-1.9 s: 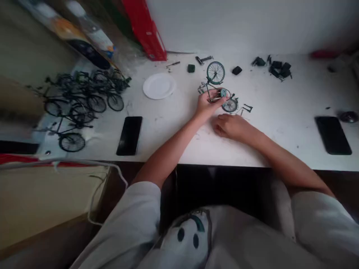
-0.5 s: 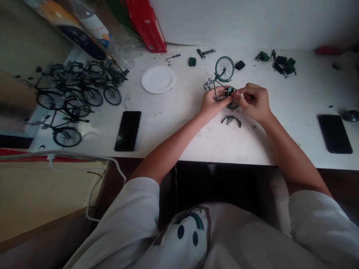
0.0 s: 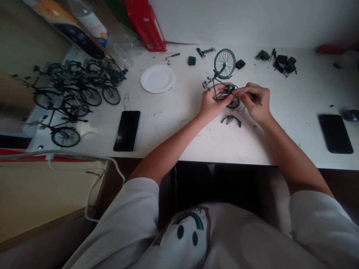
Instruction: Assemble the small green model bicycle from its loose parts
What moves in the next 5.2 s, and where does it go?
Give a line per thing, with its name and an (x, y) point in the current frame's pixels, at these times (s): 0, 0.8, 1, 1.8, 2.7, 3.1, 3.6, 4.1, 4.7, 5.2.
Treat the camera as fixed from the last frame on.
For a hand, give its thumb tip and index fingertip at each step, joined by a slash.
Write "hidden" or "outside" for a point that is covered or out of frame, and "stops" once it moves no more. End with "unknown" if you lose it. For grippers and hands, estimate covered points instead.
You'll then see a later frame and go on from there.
small black-handled screwdriver: (254, 99) (253, 95) (252, 98) (256, 87) (245, 87) (244, 89) (244, 89) (239, 92) stops
left hand: (235, 95)/(231, 86) (234, 92)/(231, 86) (233, 94)/(230, 86) (235, 95)/(231, 88) (232, 92)/(228, 85) (233, 93)/(229, 85) (232, 93)/(229, 86) (229, 95)/(227, 87) stops
right hand: (238, 92)/(232, 96) (243, 93)/(236, 88) (238, 95)/(233, 98) (242, 93)/(241, 77) (245, 83)/(240, 86) (245, 83)/(237, 88) (245, 83)/(238, 88) (238, 88)/(233, 92) (235, 90)/(231, 94) (234, 90)/(232, 93)

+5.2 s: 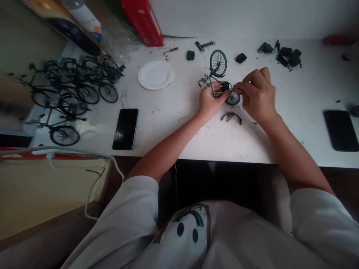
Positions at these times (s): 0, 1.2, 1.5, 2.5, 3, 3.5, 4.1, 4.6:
small green model bicycle frame with front wheel: (216, 79) (217, 79) (217, 77) (219, 73) (224, 73) (230, 73) (238, 83) (239, 86)
left hand: (228, 91)/(225, 83) (224, 93)/(225, 83) (225, 92)/(225, 82) (226, 85)/(225, 73) (228, 85)/(227, 79) (226, 84)/(230, 76) (231, 94)/(237, 86) (229, 95)/(239, 87)
right hand: (234, 86)/(232, 88) (231, 90)/(236, 91) (233, 85)/(237, 96) (230, 89)/(232, 86) (235, 86)/(231, 88) (246, 72)/(235, 94) (242, 82)/(235, 84) (243, 81)/(236, 85)

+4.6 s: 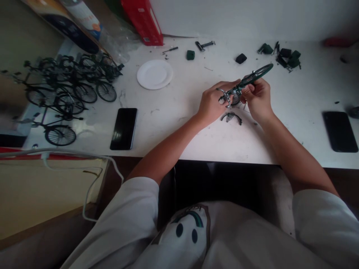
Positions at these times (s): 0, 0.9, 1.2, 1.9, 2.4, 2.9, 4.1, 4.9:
small green model bicycle frame with front wheel: (240, 86) (237, 83) (238, 84) (224, 78) (223, 79) (218, 75) (213, 73) (217, 75)
small black-handled screwdriver: hidden hidden hidden hidden (249, 85) (249, 77) (236, 89) (233, 91)
left hand: (229, 95)/(239, 87) (234, 93)/(235, 86) (234, 94)/(236, 87) (235, 88)/(234, 82) (236, 93)/(236, 80) (230, 87)/(229, 80) (224, 84)/(224, 74) (224, 89)/(223, 80)
right hand: (244, 81)/(236, 86) (240, 83)/(240, 89) (239, 85)/(244, 89) (237, 84)/(238, 89) (237, 82)/(240, 89) (253, 78)/(236, 77) (230, 91)/(230, 86) (232, 80)/(232, 101)

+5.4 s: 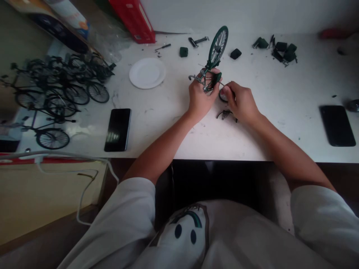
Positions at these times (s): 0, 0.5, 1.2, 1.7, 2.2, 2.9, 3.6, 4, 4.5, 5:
small green model bicycle frame with front wheel: (209, 69) (215, 72) (211, 71) (214, 71) (214, 71) (224, 75) (226, 78) (226, 78) (216, 73) (208, 73)
small black-handled screwdriver: (225, 87) (228, 88) (238, 76) (242, 80) (239, 83) (242, 81) (245, 81) (244, 80) (240, 81) (237, 76)
left hand: (218, 83)/(218, 73) (219, 86)/(220, 77) (222, 85)/(220, 74) (223, 87)/(220, 76) (211, 78)/(220, 73) (219, 85)/(221, 78) (225, 85)/(225, 81) (224, 83)/(226, 79) (222, 81)/(228, 78) (216, 77)/(221, 77)
right hand: (221, 83)/(223, 95) (227, 74)/(224, 96) (230, 69)/(231, 81) (225, 78)/(228, 81) (222, 81)/(226, 87) (228, 82)/(228, 80) (230, 84)/(228, 83) (230, 85)/(228, 84) (229, 83)/(228, 85) (236, 77)/(227, 74)

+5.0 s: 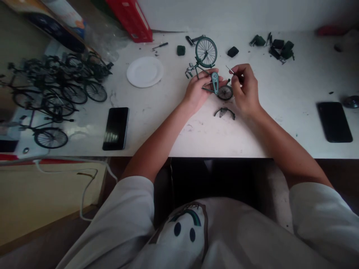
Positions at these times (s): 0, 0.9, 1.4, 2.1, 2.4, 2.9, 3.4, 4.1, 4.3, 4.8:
small black-handled screwdriver: (233, 73) (227, 83) (227, 84) (226, 85) (226, 85) (237, 71) (253, 77) hidden hidden hidden
left hand: (213, 75)/(218, 74) (213, 71)/(215, 71) (215, 70)/(217, 68) (208, 78)/(215, 70) (209, 78)/(217, 70) (212, 75)/(217, 71) (211, 70)/(211, 69) (215, 76)/(218, 79) stops
right hand: (232, 74)/(224, 71) (222, 83)/(221, 86) (221, 84)/(221, 86) (222, 85)/(223, 93) (219, 86)/(225, 95) (233, 71)/(233, 81) (251, 77)/(250, 77) (227, 87)/(231, 88) (228, 84)/(232, 87) (220, 85)/(222, 86)

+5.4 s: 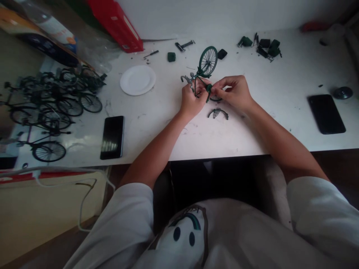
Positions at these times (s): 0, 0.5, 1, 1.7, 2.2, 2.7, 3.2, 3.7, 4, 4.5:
small green model bicycle frame with front wheel: (202, 78) (203, 78) (202, 77) (195, 73) (196, 74) (197, 76) (194, 74) stops
left hand: (208, 87)/(210, 84) (209, 84)/(211, 84) (212, 84)/(211, 83) (205, 74)/(206, 78) (208, 75)/(207, 79) (208, 79)/(209, 80) (204, 74)/(205, 78) stops
right hand: (207, 89)/(214, 90) (208, 88)/(214, 90) (207, 85)/(213, 88) (217, 103)/(216, 107) (220, 106)/(218, 110) (218, 105)/(217, 110) (221, 106)/(216, 108) (219, 105)/(217, 106) (218, 107)/(217, 108) (215, 103)/(215, 104)

